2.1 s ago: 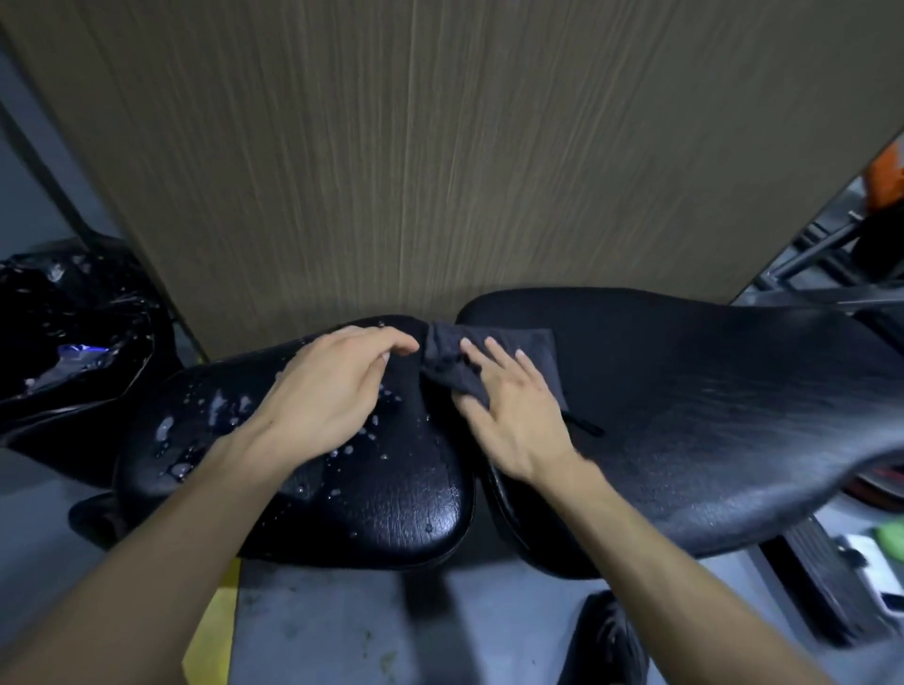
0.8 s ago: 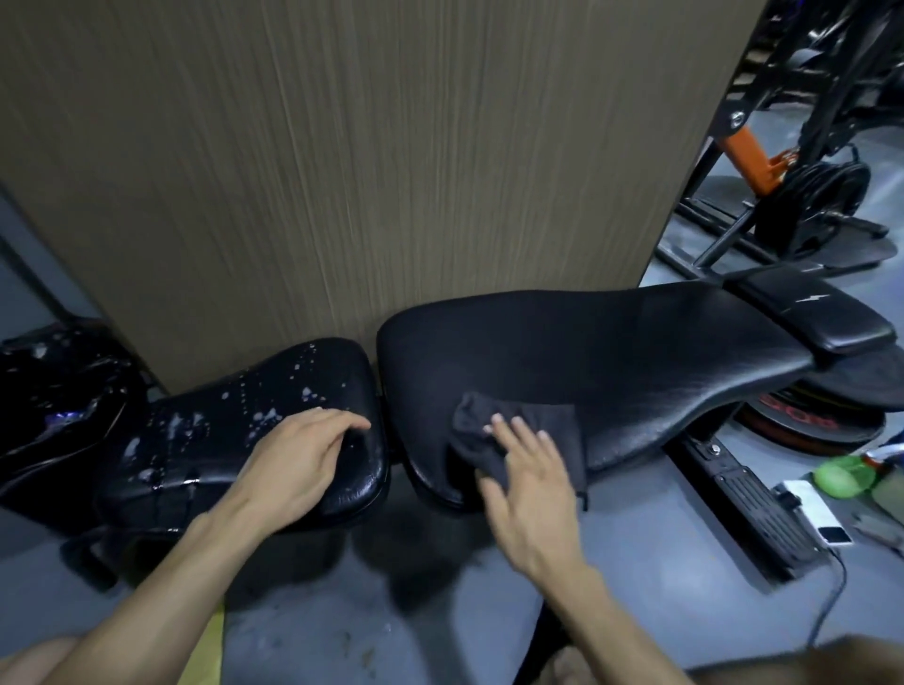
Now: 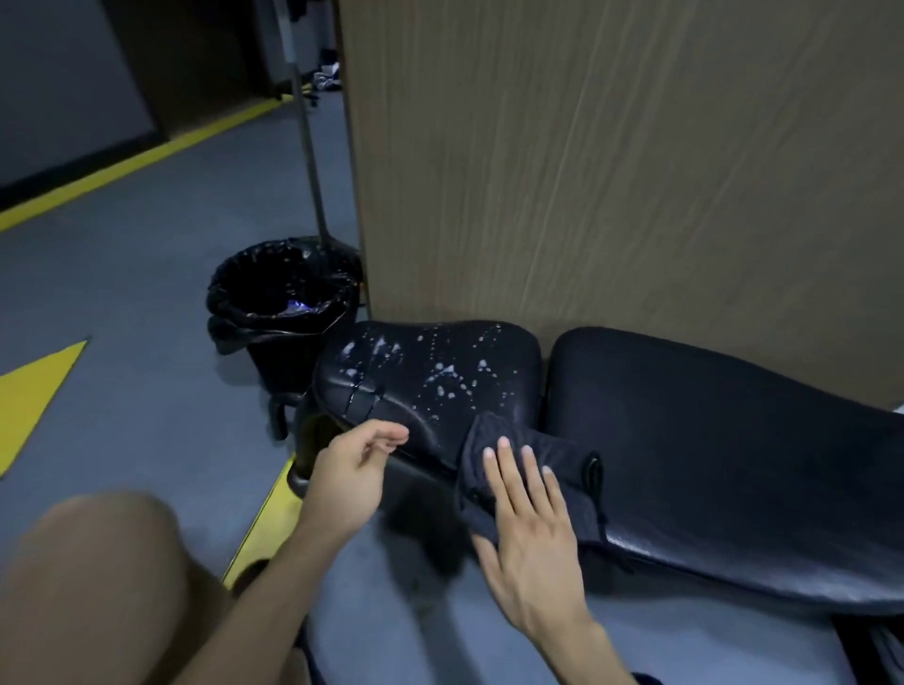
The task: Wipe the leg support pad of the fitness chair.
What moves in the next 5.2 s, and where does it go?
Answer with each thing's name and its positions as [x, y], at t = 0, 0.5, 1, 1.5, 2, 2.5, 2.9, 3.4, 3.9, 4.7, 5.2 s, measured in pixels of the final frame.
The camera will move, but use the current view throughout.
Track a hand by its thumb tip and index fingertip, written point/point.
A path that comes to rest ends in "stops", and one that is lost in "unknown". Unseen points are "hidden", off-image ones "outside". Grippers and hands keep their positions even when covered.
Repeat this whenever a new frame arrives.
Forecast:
dark gray cleaning cloth: [528, 480] [410, 412] [336, 387] [335, 353] [347, 318] [329, 340] [432, 309] [409, 313] [408, 374] [484, 438] [474, 378]
left hand: [378, 445]/[408, 437] [298, 436]/[310, 413] [259, 425]/[272, 402] [257, 405]/[268, 386] [264, 381]/[279, 366] [256, 392]/[271, 378] [296, 368]/[315, 355] [311, 376]/[322, 350] [331, 346]/[350, 329] [367, 340]/[398, 329] [378, 323]/[406, 320]
right hand: [476, 531]/[494, 453] [380, 472]/[376, 405] [302, 437]/[307, 389] [315, 383]/[312, 356] [326, 336]/[322, 326] [303, 364]/[299, 356] [408, 317]/[418, 326] [398, 302]/[409, 321] [405, 396]/[397, 369] [445, 488]/[457, 424] [436, 412]/[445, 363]

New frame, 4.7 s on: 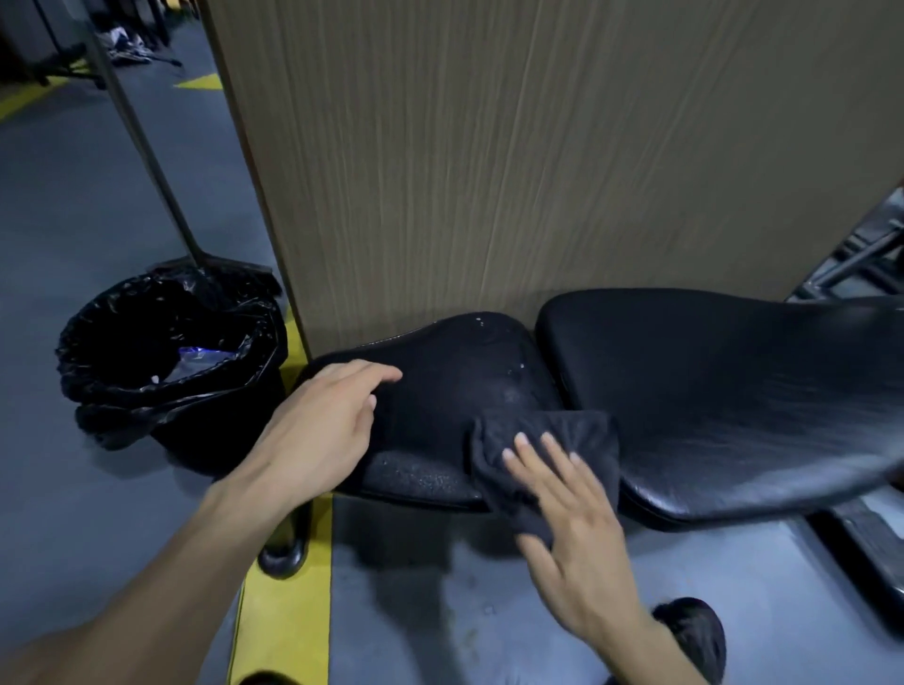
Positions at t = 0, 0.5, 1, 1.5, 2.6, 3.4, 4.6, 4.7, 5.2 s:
dark gray cleaning cloth: [547, 459] [503, 392] [429, 324] [489, 304] [433, 501] [513, 365] [469, 296] [446, 304] [313, 337]
left hand: [367, 388]/[398, 363] [362, 360]/[393, 346] [326, 322]/[353, 313] [343, 319]/[372, 315] [343, 419]/[379, 413] [275, 431]/[302, 410] [235, 400]/[266, 389] [215, 397]/[249, 385] [200, 369]/[238, 353]
right hand: [527, 533]/[506, 452] [476, 446]/[461, 384] [389, 340]/[398, 318] [487, 297]/[481, 299] [423, 571]/[399, 501] [489, 387]/[499, 342] [462, 284]/[491, 300] [438, 289]/[473, 301] [312, 349]/[327, 366]

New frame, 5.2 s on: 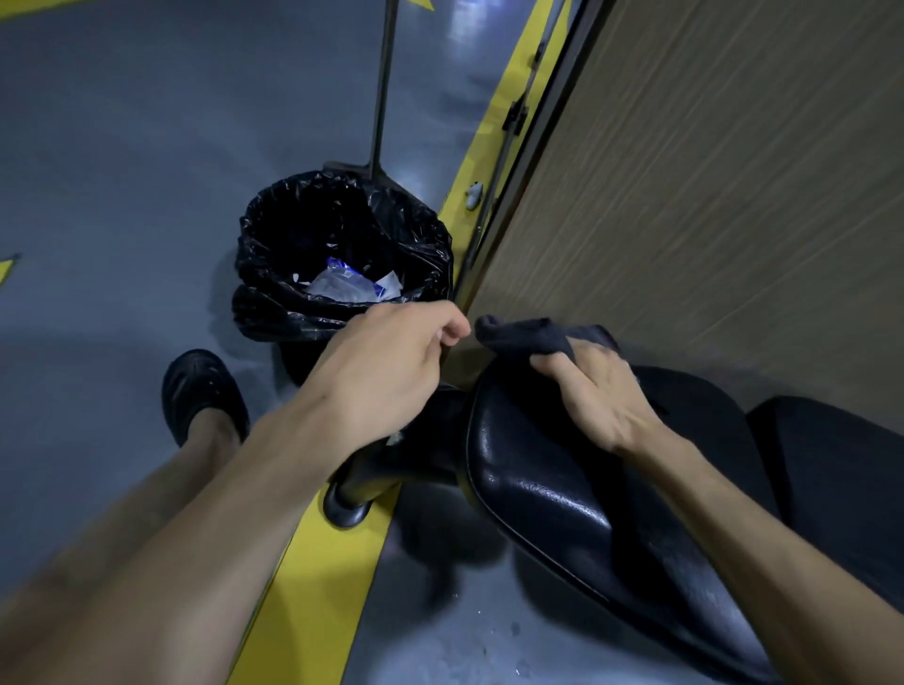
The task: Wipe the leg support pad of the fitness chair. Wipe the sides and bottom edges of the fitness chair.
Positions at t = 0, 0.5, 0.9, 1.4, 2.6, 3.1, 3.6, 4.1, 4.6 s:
dark gray cleaning cloth: [544, 340] [497, 361] [470, 372] [459, 432] outside outside outside outside outside
left hand: [427, 329]/[466, 327] [397, 318]/[437, 323] [353, 326]/[401, 330] [359, 376]/[406, 383] [429, 473]/[468, 487] [460, 497]/[500, 510] [542, 525]/[583, 546] [631, 597]/[656, 619] [661, 566]/[674, 599]
right hand: [538, 354]/[544, 381] [459, 392]/[473, 399] [437, 375]/[478, 395] [418, 498]/[455, 474] outside outside outside/[770, 678] outside outside

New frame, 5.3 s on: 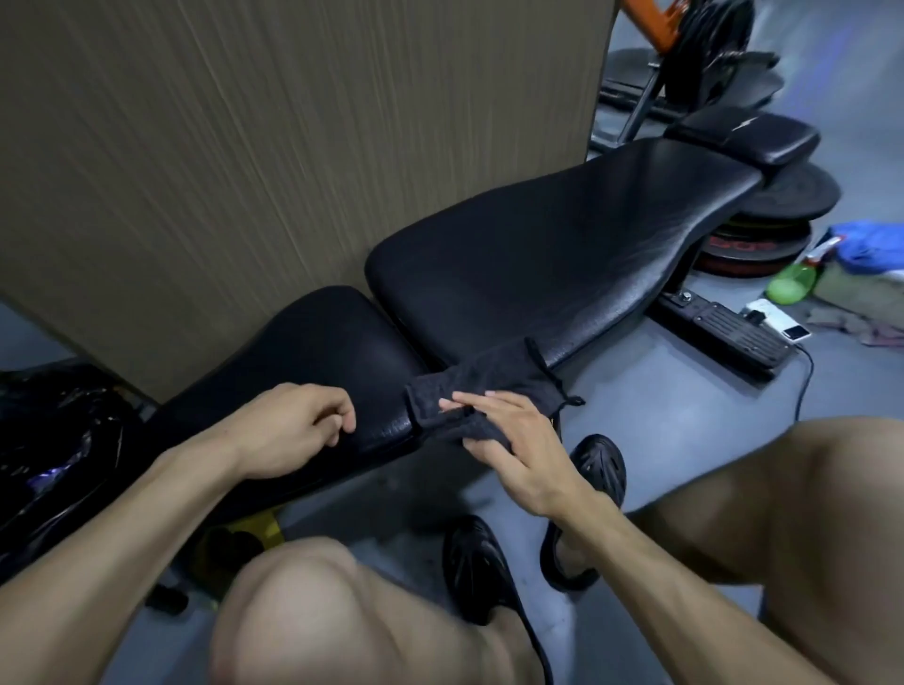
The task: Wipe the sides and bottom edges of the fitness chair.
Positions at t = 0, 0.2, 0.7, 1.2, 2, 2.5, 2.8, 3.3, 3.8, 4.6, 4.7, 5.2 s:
dark gray cleaning cloth: [484, 387] [520, 487] [560, 412] [511, 398] [597, 344] [635, 308] [666, 288] [684, 256] [695, 247] [726, 218] [707, 235] [734, 216]
left hand: [336, 417]/[347, 432] [349, 413]/[363, 431] [393, 371]/[417, 375] [454, 322]/[478, 317] [503, 305]/[532, 302] [553, 273]/[582, 266] [588, 268]/[610, 258] [608, 254]/[614, 246] [612, 249]/[610, 237] [609, 247]/[607, 235] [611, 247]/[610, 237] [615, 225]/[625, 224]
right hand: [470, 436]/[445, 407] [543, 445]/[516, 449] [642, 382]/[591, 371] [558, 350]/[575, 368] [555, 341]/[612, 323] [596, 312]/[644, 279] [630, 296]/[679, 260] [653, 270]/[695, 238] [672, 260]/[707, 227] [684, 220]/[694, 192] [674, 254]/[676, 214] [696, 234]/[711, 191]

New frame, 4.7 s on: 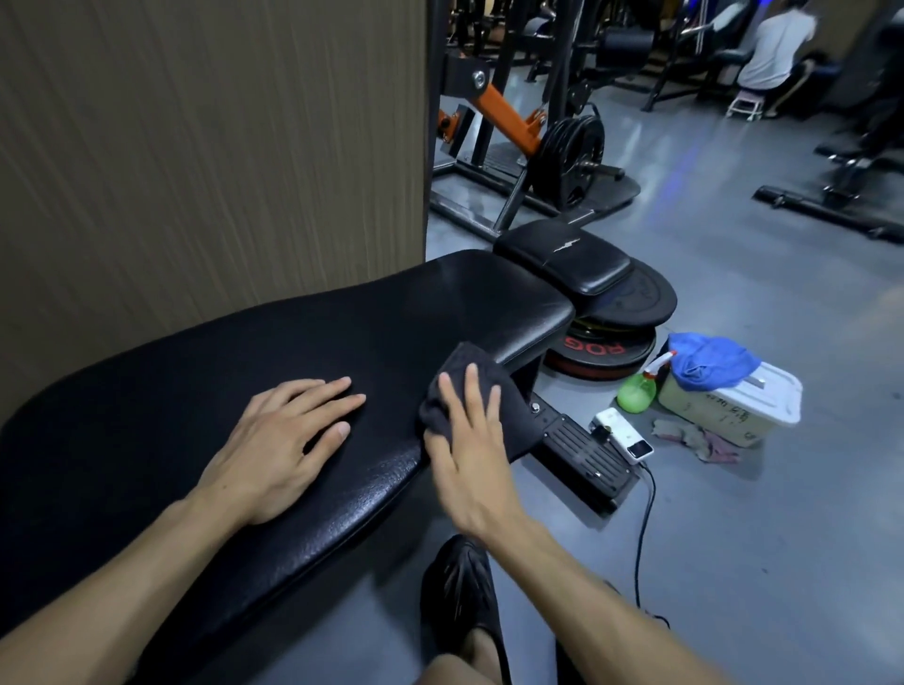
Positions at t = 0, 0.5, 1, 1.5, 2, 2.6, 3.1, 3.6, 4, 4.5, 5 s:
dark gray cleaning cloth: [477, 403] [516, 374] [559, 352] [587, 337] [574, 281] [503, 245] [528, 268] [640, 327] [623, 353] [603, 319] [626, 248]
left hand: [342, 424]/[362, 397] [367, 383]/[390, 376] [457, 324]/[476, 318] [462, 316]/[470, 315] [466, 313]/[472, 310] [463, 290]/[474, 283] [461, 287]/[471, 284] [466, 288]/[480, 280] [517, 272]/[529, 266] [532, 268]/[542, 260] [533, 267]/[545, 259]
right hand: [435, 428]/[445, 371] [473, 394]/[490, 342] [568, 335]/[571, 312] [607, 288]/[581, 301] [566, 252]/[559, 267] [475, 228]/[485, 244] [529, 232]/[530, 255] [671, 287]/[647, 296] [663, 329]/[641, 324] [635, 265]/[627, 274] [630, 234]/[619, 237]

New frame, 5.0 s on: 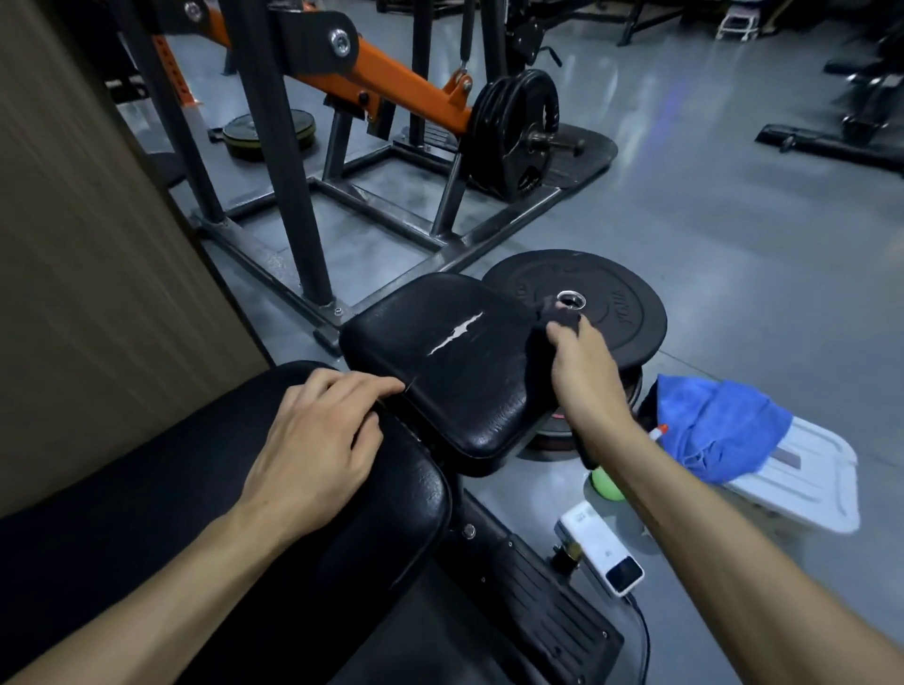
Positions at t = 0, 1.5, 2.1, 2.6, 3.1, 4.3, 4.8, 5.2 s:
dark gray cleaning cloth: [554, 339] [411, 300] [375, 295] [359, 326] [330, 534] [48, 505] [169, 431] outside
left hand: [371, 416]/[400, 387] [362, 405]/[397, 374] [326, 427]/[362, 425] [107, 556]/[160, 527] outside outside outside outside
right hand: [553, 322]/[543, 312] [366, 282]/[386, 296] [297, 344]/[330, 358] [318, 353]/[343, 375] [244, 654]/[233, 555] outside [22, 474]/[134, 448] outside

